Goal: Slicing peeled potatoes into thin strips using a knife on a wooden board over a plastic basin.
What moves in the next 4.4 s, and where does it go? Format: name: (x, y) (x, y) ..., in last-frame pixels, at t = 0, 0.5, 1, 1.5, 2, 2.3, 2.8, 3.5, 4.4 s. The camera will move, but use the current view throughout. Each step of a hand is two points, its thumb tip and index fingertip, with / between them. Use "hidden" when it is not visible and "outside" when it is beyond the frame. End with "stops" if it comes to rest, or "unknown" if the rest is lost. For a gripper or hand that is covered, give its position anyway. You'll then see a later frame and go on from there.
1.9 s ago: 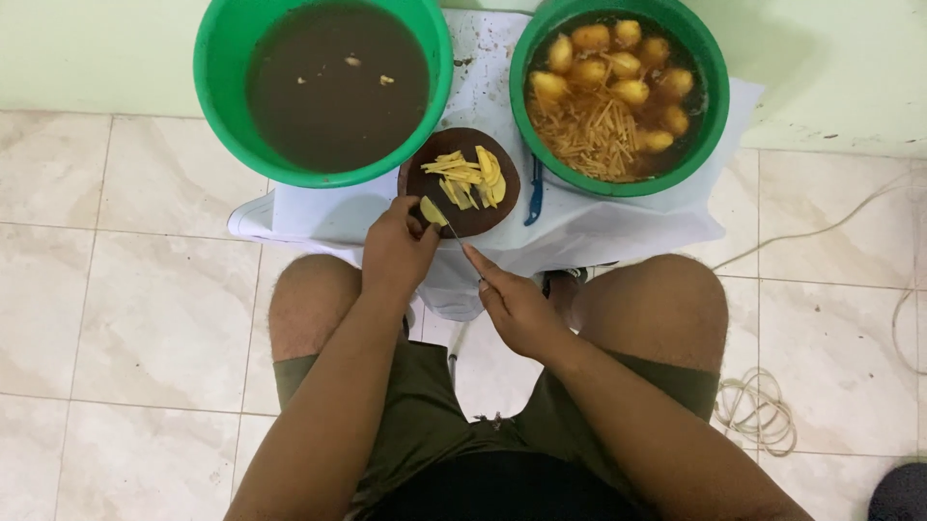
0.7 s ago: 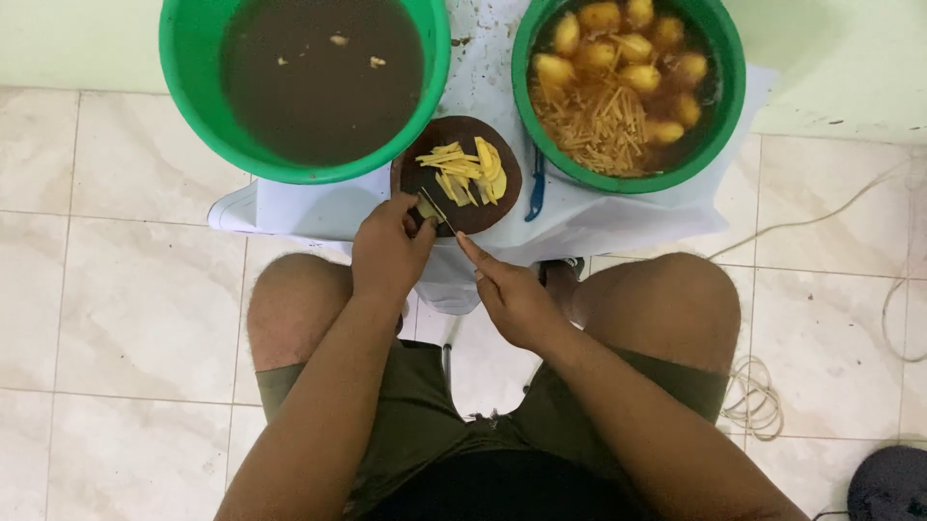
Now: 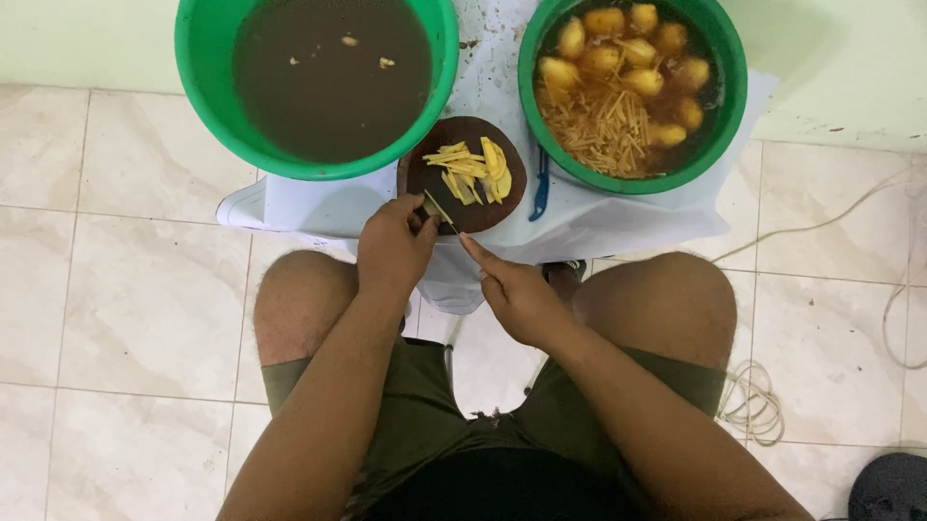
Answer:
kitchen knife: (452, 226) (460, 232) (449, 228) (457, 234) (449, 231) (455, 231) (451, 237) (478, 224) (485, 240)
potato slice: (432, 208) (433, 210) (432, 209) (431, 208) (430, 209) (429, 211) (432, 214) (462, 206) hidden
left hand: (433, 219)/(422, 200) (434, 221)/(420, 204) (429, 221)/(418, 206) (430, 220)/(420, 207) (426, 220)/(418, 207) (429, 219)/(418, 205) (428, 223)/(418, 209) (438, 206)/(439, 194) (488, 174)/(504, 160)
right hand: (492, 277)/(470, 240) (492, 278)/(469, 242) (485, 279)/(464, 240) (490, 283)/(467, 247) (486, 279)/(464, 244) (488, 277)/(464, 239) (488, 288)/(467, 251) (504, 271)/(486, 234) (511, 288)/(494, 258)

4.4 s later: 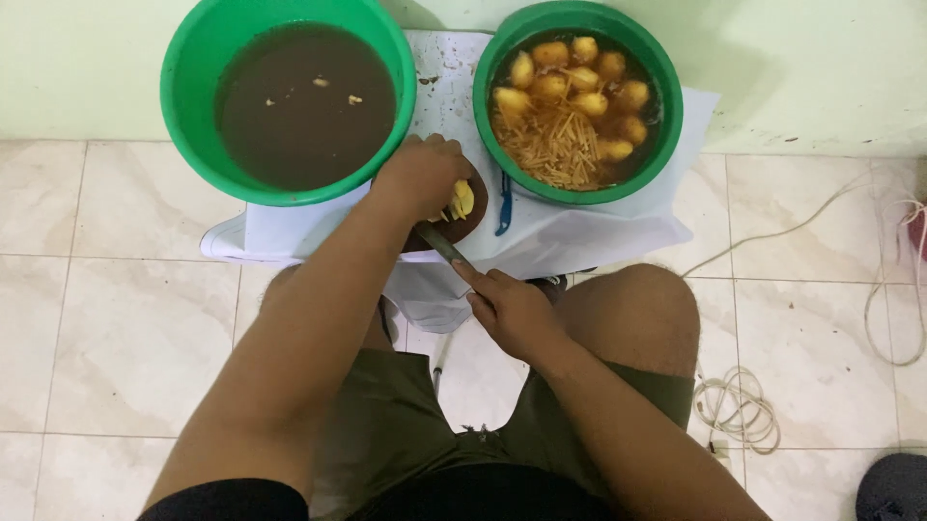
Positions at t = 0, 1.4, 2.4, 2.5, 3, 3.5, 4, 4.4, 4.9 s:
kitchen knife: (446, 250) (443, 245) (425, 244) (423, 243) (445, 220) (460, 217) (465, 214) (461, 216) (413, 255)
stacked yellow potato slices: (462, 190) (456, 185) (424, 130) (393, 146) (402, 206) (412, 204) (402, 199) (393, 196) (367, 223)
left hand: (450, 192)/(465, 179) (443, 186)/(447, 178) (425, 141)/(430, 106) (395, 157)/(397, 127) (408, 216)/(395, 197) (418, 208)/(397, 191) (425, 218)/(421, 205) (390, 198)/(390, 177) (362, 220)/(363, 207)
right hand: (473, 294)/(457, 267) (474, 288)/(456, 257) (455, 269)/(435, 245) (451, 267)/(432, 243) (465, 252)/(450, 222) (480, 248)/(466, 217) (486, 249)/(472, 216) (482, 248)/(468, 215) (437, 280)/(419, 250)

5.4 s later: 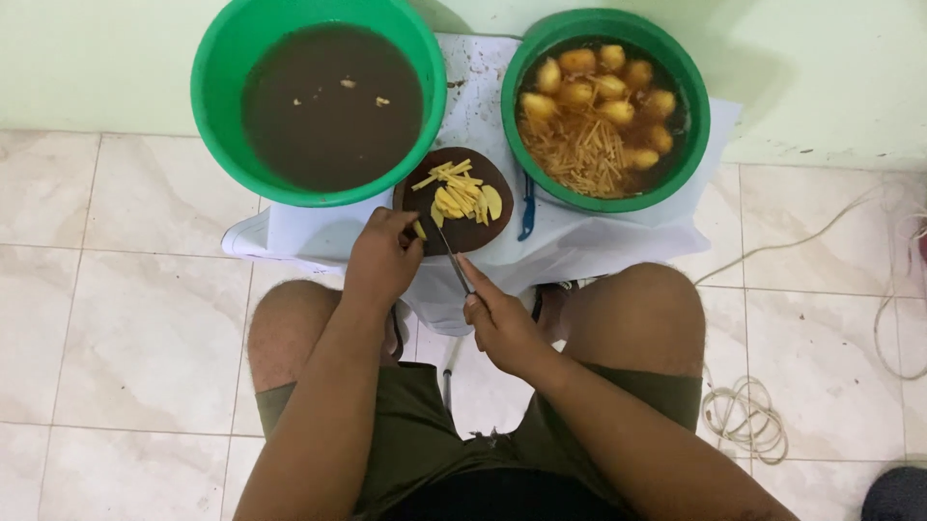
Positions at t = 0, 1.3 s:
kitchen knife: (452, 256) (435, 248)
right hand: (478, 298)/(461, 259) (459, 299)/(444, 262)

